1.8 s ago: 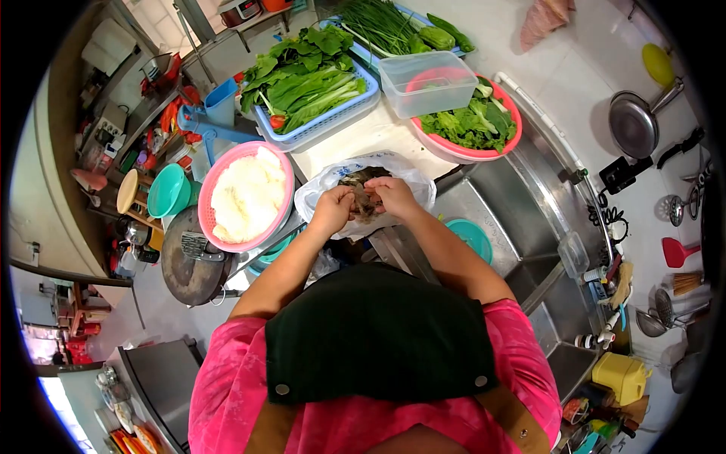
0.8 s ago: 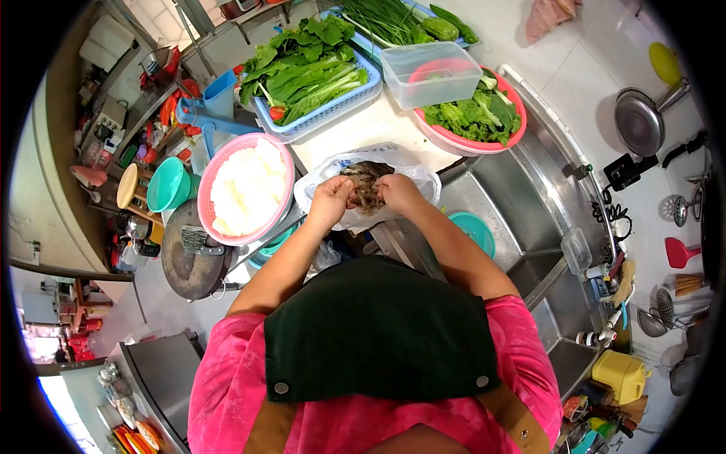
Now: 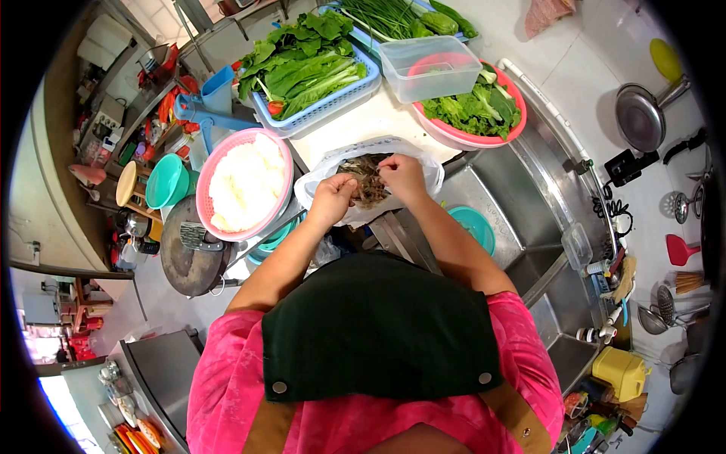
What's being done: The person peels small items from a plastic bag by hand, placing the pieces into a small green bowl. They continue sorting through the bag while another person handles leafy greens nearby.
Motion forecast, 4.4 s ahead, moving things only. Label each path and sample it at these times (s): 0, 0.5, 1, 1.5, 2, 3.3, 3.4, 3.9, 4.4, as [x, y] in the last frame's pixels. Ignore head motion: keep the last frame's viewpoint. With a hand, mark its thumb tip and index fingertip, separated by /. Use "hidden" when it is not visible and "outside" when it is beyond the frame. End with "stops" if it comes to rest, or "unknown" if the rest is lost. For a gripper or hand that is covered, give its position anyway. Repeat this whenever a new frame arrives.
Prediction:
left hand: [355, 180]/[358, 188] [361, 182]/[362, 179] [356, 194]/[357, 192] [353, 181]/[358, 186] [364, 186]/[364, 172] [348, 185]/[349, 179] [348, 183]/[349, 178] [351, 180]/[350, 172] [355, 181]/[355, 175]
right hand: [382, 170]/[379, 167] [363, 181]/[364, 179] [367, 189]/[365, 184] [372, 180]/[370, 178] [376, 170]/[375, 169] [379, 181]/[376, 180] [376, 187]/[371, 185] [366, 183]/[363, 189] [372, 182]/[366, 190]

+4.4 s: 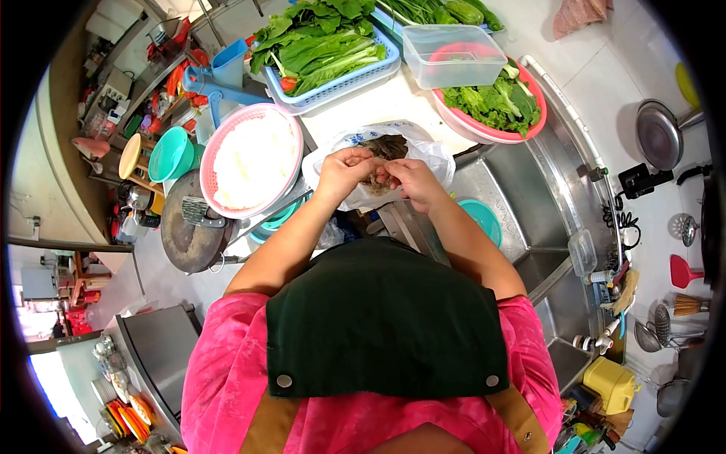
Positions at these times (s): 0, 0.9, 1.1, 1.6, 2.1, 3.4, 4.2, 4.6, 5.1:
small raw shrimp: [379, 166] [379, 166] [380, 166] [375, 166] [388, 148] hidden hidden hidden hidden
left hand: [368, 164]/[369, 158] [362, 176]/[364, 160] [377, 172]/[376, 160] [371, 170]/[369, 164] [381, 156]/[381, 145] [341, 167]/[345, 153] [356, 158]/[358, 150] [365, 147]/[361, 137] [379, 166]/[378, 159]
right hand: [386, 167]/[380, 175] [389, 166]/[390, 160] [386, 169]/[386, 165] [382, 156]/[379, 160] [391, 157]/[390, 148] [399, 142]/[396, 128] [388, 178]/[390, 158] [382, 169]/[384, 158] [388, 168]/[389, 165]

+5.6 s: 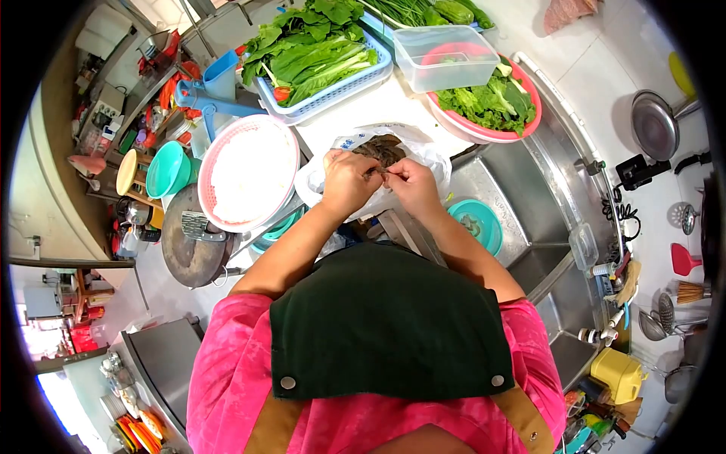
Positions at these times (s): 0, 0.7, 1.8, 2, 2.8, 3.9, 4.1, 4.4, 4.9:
small raw shrimp: [383, 171] [382, 169] [380, 172] [380, 172] [383, 172] [382, 175] [385, 172] [383, 174] [357, 163]
left hand: [376, 174]/[376, 169] [365, 175]/[363, 175] [371, 178]/[367, 177] [369, 177]/[368, 176] [370, 176]/[371, 169] [362, 169]/[363, 165] [351, 165]/[353, 160] [379, 173]/[382, 164] [354, 166]/[360, 160]
right hand: [387, 175]/[388, 174] [392, 173]/[393, 166] [387, 176]/[386, 169] [387, 176]/[385, 169] [390, 175]/[387, 170] [388, 174]/[383, 174] [393, 173]/[386, 171] [390, 174]/[387, 170] [353, 170]/[357, 163]

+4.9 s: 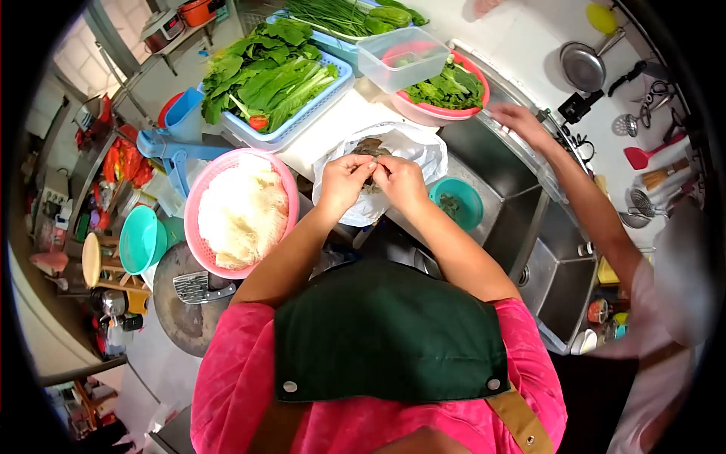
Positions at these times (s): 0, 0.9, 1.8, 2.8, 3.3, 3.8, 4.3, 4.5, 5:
small raw shrimp: [374, 162] [367, 143] [358, 190] [372, 174] [369, 170] [372, 166] stops
left hand: [372, 166]/[372, 161] [361, 140]/[361, 138] [356, 199]/[350, 202] [370, 185]/[375, 179] [368, 174]/[373, 174] [368, 170]/[370, 167] [366, 163]/[367, 165] [370, 167]/[372, 164] [382, 166]/[382, 156]
right hand: [376, 168]/[377, 162] [372, 141]/[368, 143] [363, 201]/[362, 199] [374, 188]/[368, 182] [373, 175]/[374, 175] [374, 172]/[373, 174] [375, 170]/[374, 172] [378, 166]/[378, 168] [369, 166]/[366, 170]

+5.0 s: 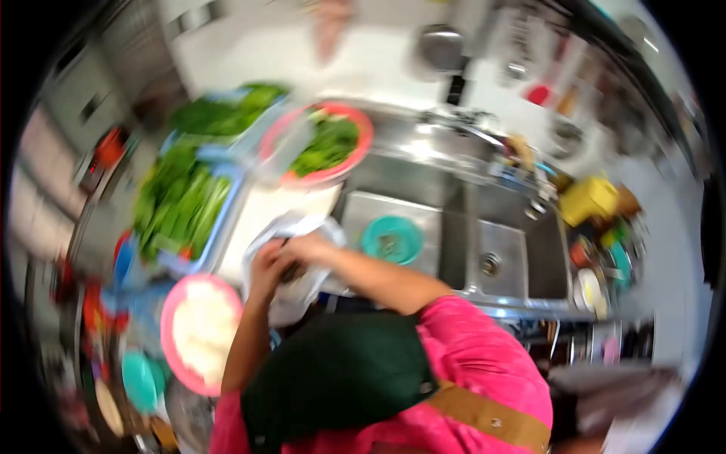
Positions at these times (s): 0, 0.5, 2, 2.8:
left hand: [287, 256]/[285, 246] [284, 265]/[279, 261] stops

